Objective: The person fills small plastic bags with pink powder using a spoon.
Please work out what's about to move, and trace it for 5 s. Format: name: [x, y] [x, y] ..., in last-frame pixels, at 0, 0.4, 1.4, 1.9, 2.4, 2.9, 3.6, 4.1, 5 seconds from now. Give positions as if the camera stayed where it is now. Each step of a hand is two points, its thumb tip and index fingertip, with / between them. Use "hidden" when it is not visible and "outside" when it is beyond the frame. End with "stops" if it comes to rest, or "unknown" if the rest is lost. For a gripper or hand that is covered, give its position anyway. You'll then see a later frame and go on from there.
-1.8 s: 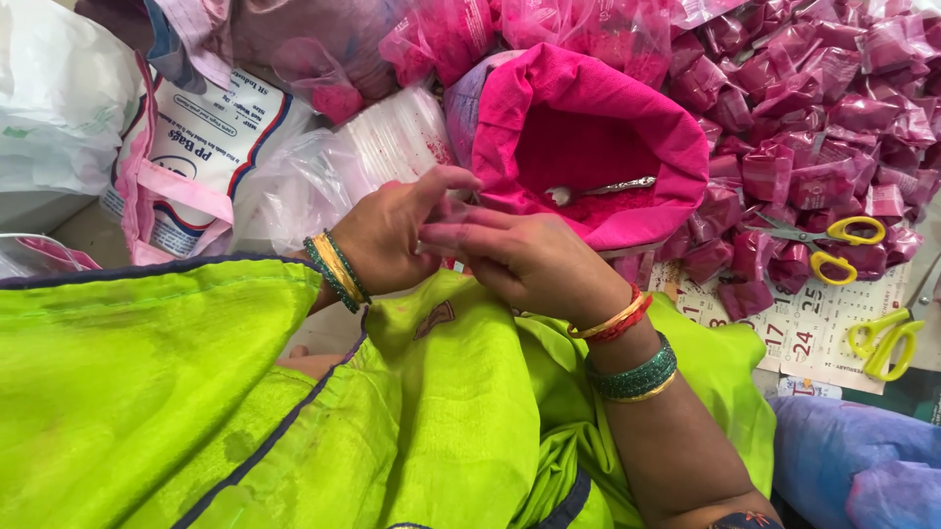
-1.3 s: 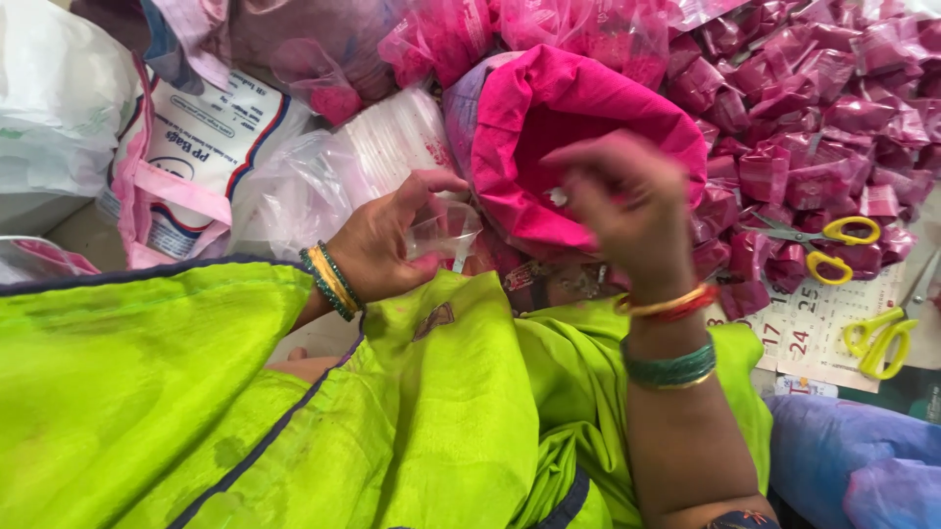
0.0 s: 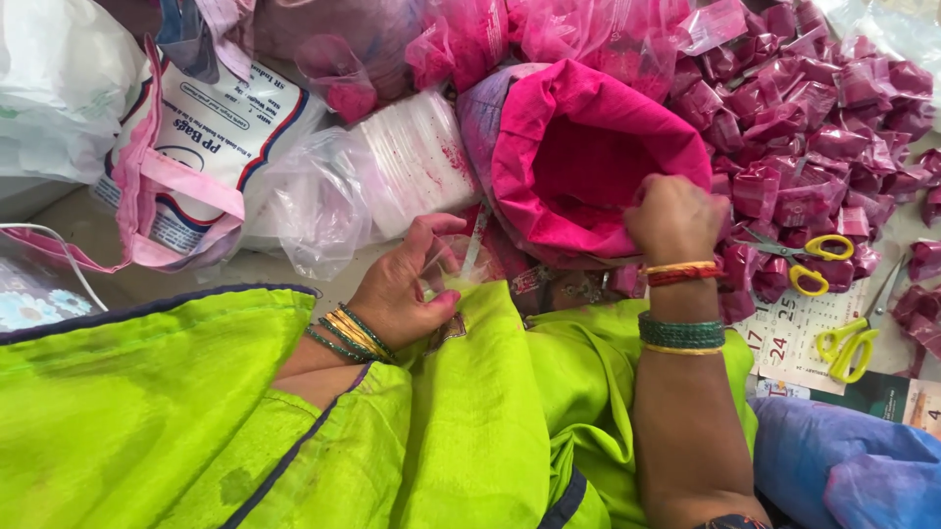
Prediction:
small clear plastic bag: [454, 266] [455, 265] [459, 265] [459, 264] [453, 220] [464, 191] [451, 192] [439, 219] [437, 227]
metal spoon: hidden hidden hidden [588, 170] [580, 166] [585, 163] [592, 149] [600, 158] [585, 168]
left hand: [455, 299]/[458, 227] [456, 300]/[461, 228] [458, 298]/[462, 230] [457, 297]/[462, 228] [453, 253]/[456, 183] [463, 228]/[469, 159] [454, 232]/[466, 145] [444, 260]/[451, 180] [442, 266]/[450, 190]
right hand: [638, 209]/[642, 200] [566, 172]/[569, 160] [613, 144]/[617, 137] [591, 157]/[589, 156] [610, 156]/[607, 149] [648, 149]/[639, 144] [627, 146]/[622, 132] [596, 151]/[597, 138] [597, 166]/[591, 155]

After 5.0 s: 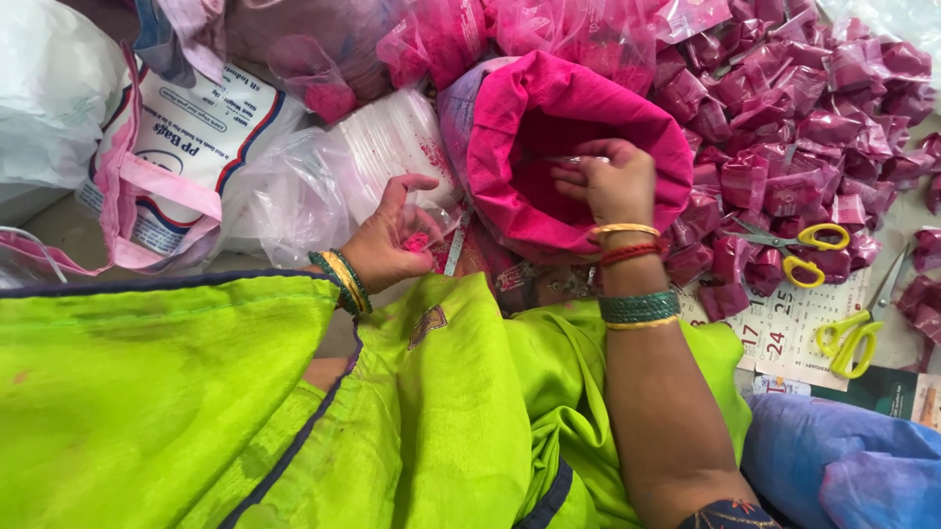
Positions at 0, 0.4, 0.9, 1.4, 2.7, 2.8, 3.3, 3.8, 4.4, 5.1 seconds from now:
small clear plastic bag: [423, 225] [429, 213] [425, 207] [418, 209] [438, 211] [440, 207] [427, 202] [431, 219] stops
metal spoon: [566, 160] [573, 150] [472, 186] [587, 148] [571, 159] [555, 159] [469, 182] hidden hidden [584, 162]
left hand: [430, 263]/[436, 187] [435, 257]/[439, 174] [431, 251]/[435, 166] [428, 252]/[427, 171] [439, 257]/[448, 176] [442, 254]/[453, 172] [432, 248]/[436, 162] [431, 260]/[435, 179] stops
right hand: [585, 159]/[579, 148] [630, 153]/[621, 145] [515, 191]/[501, 174] [619, 144]/[612, 131] [630, 159]/[620, 150] [617, 159]/[607, 150] [514, 204]/[493, 187] [629, 155]/[628, 137] [623, 170]/[618, 164] [631, 165]/[627, 157]

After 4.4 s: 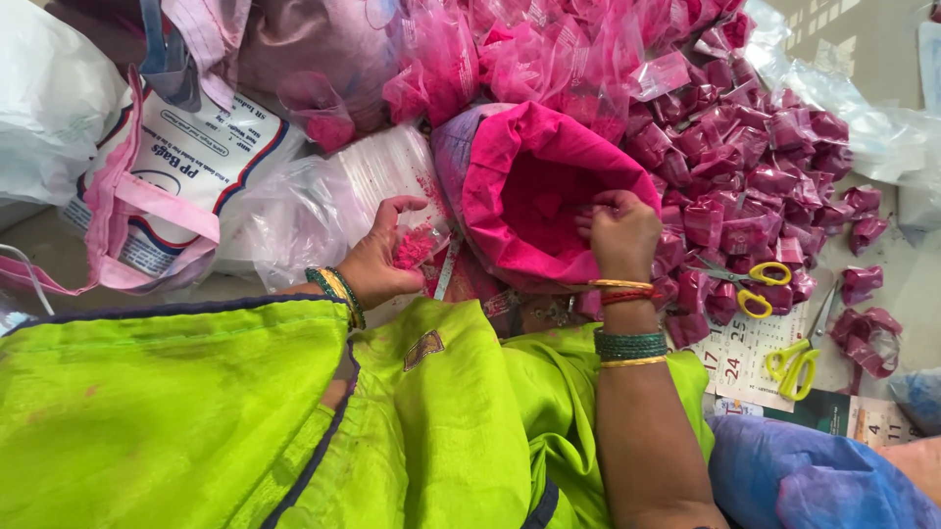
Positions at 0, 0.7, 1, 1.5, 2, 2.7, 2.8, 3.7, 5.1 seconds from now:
small clear plastic bag: [421, 241] [422, 242] [431, 236] [448, 209] [431, 209] [403, 234] [403, 234] [444, 219] [412, 238]
metal spoon: hidden [564, 196] [558, 193] [526, 189] [493, 186] hidden hidden [542, 191] hidden
left hand: [421, 282]/[426, 205] [421, 285]/[432, 207] [432, 278]/[443, 203] [444, 255]/[459, 176] [428, 254]/[438, 177] [407, 278]/[412, 202] [408, 276]/[412, 202] [442, 264]/[451, 185] [422, 276]/[416, 195]
right hand: [597, 205]/[592, 199] [606, 201]/[602, 194] [606, 199]/[601, 190] [582, 192]/[576, 184] [560, 212]/[542, 191] [581, 203]/[574, 194] [579, 211]/[572, 204] [598, 189]/[593, 181] [580, 183]/[581, 171]

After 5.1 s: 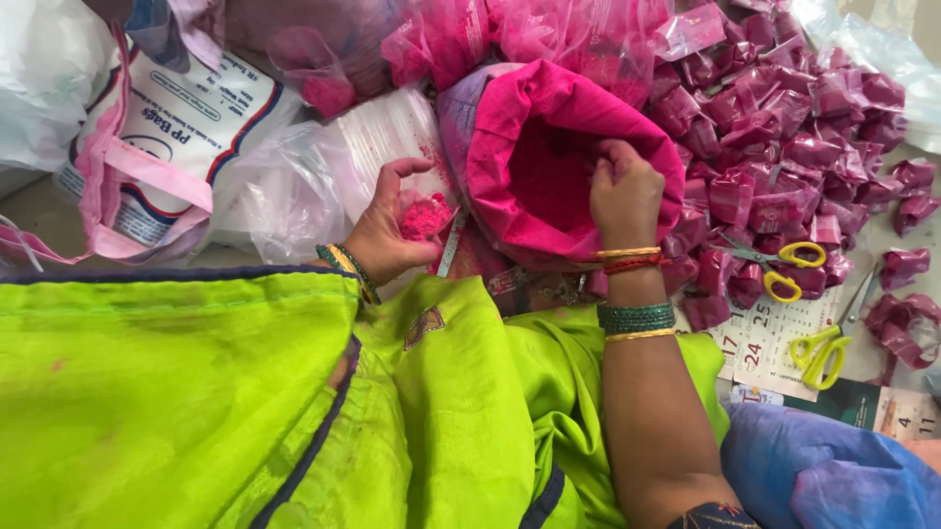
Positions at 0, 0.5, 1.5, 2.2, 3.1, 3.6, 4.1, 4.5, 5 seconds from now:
small clear plastic bag: [425, 213] [411, 220] [449, 193] [428, 189] [564, 112] [650, 269] [673, 233] [622, 232] [576, 207]
metal spoon: hidden hidden [553, 161] [472, 175] hidden hidden hidden hidden hidden
left hand: [435, 253]/[429, 167] [423, 257]/[414, 175] [455, 233]/[460, 149] [447, 227]/[442, 119] [570, 209]/[613, 3] [621, 367]/[772, 176] [586, 323]/[662, 221] [568, 294]/[634, 223] [547, 285]/[597, 225]
right hand: [604, 156]/[605, 142] [586, 185]/[576, 174] [624, 167]/[606, 152] [556, 212]/[529, 185] [656, 255]/[666, 183] [686, 354]/[696, 309] [799, 360]/[820, 331] [719, 284]/[736, 258] [663, 244]/[662, 167]

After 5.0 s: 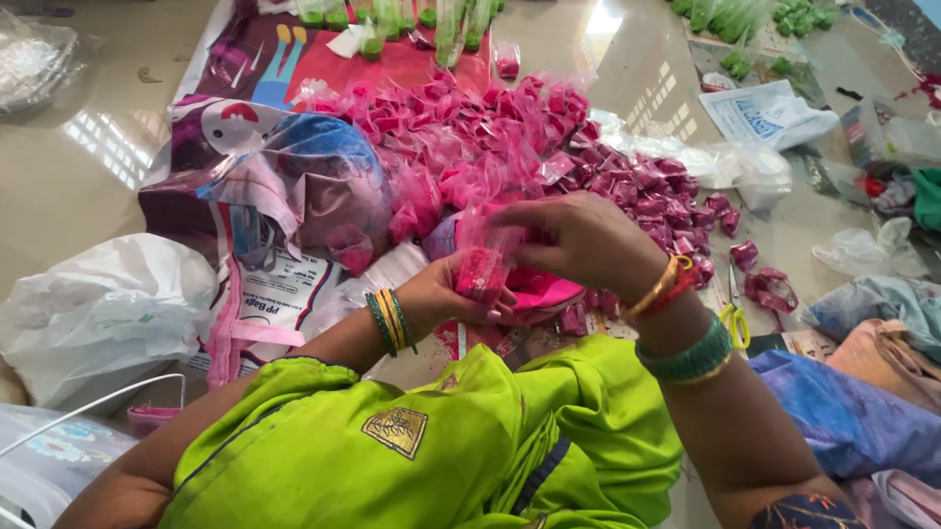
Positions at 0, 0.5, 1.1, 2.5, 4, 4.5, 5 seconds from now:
small clear plastic bag: [484, 262] [487, 254] [489, 266] [507, 260] [496, 271] [477, 235] [488, 245]
left hand: [492, 316]/[510, 276] [487, 276]/[497, 276] [493, 320]/[506, 271] [466, 269]/[503, 280] [498, 319]/[512, 274] [466, 260]/[487, 255] [491, 267]/[487, 260]
right hand: [518, 256]/[501, 224] [529, 273]/[511, 254] [520, 264]/[514, 245] [561, 266]/[548, 255] [518, 273]/[515, 258] [577, 238]/[568, 231] [540, 276]/[552, 269]

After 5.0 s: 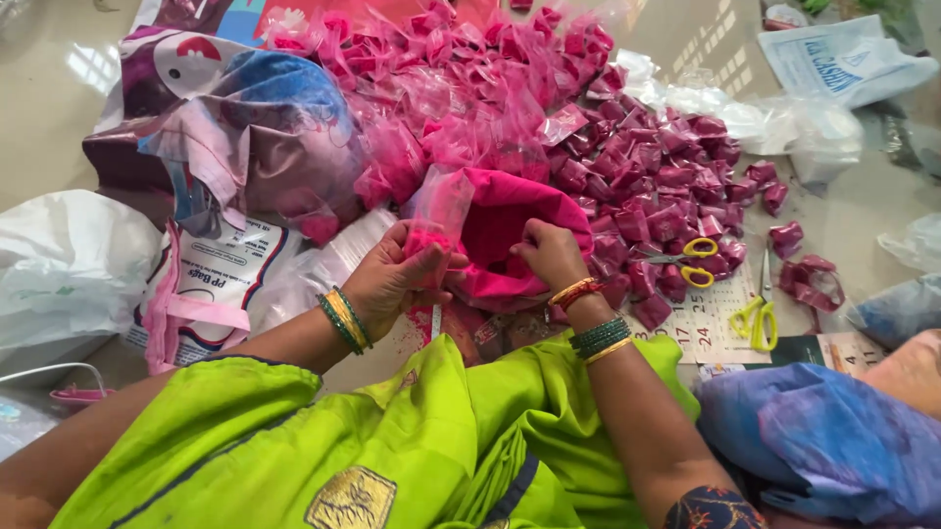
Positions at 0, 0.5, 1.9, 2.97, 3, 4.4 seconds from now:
small clear plastic bag: [435, 220] [430, 236] [429, 260] [430, 289] [430, 290] hidden
left hand: [434, 249]/[437, 236] [373, 208]/[437, 237] [378, 227]/[442, 255] [435, 303]/[442, 295] [437, 307]/[443, 297] [401, 346]/[392, 304]
right hand: [511, 248]/[526, 240] [505, 236]/[523, 244] [459, 261]/[477, 259] [438, 290]/[442, 286] [438, 292]/[441, 287] [616, 67]/[619, 65]

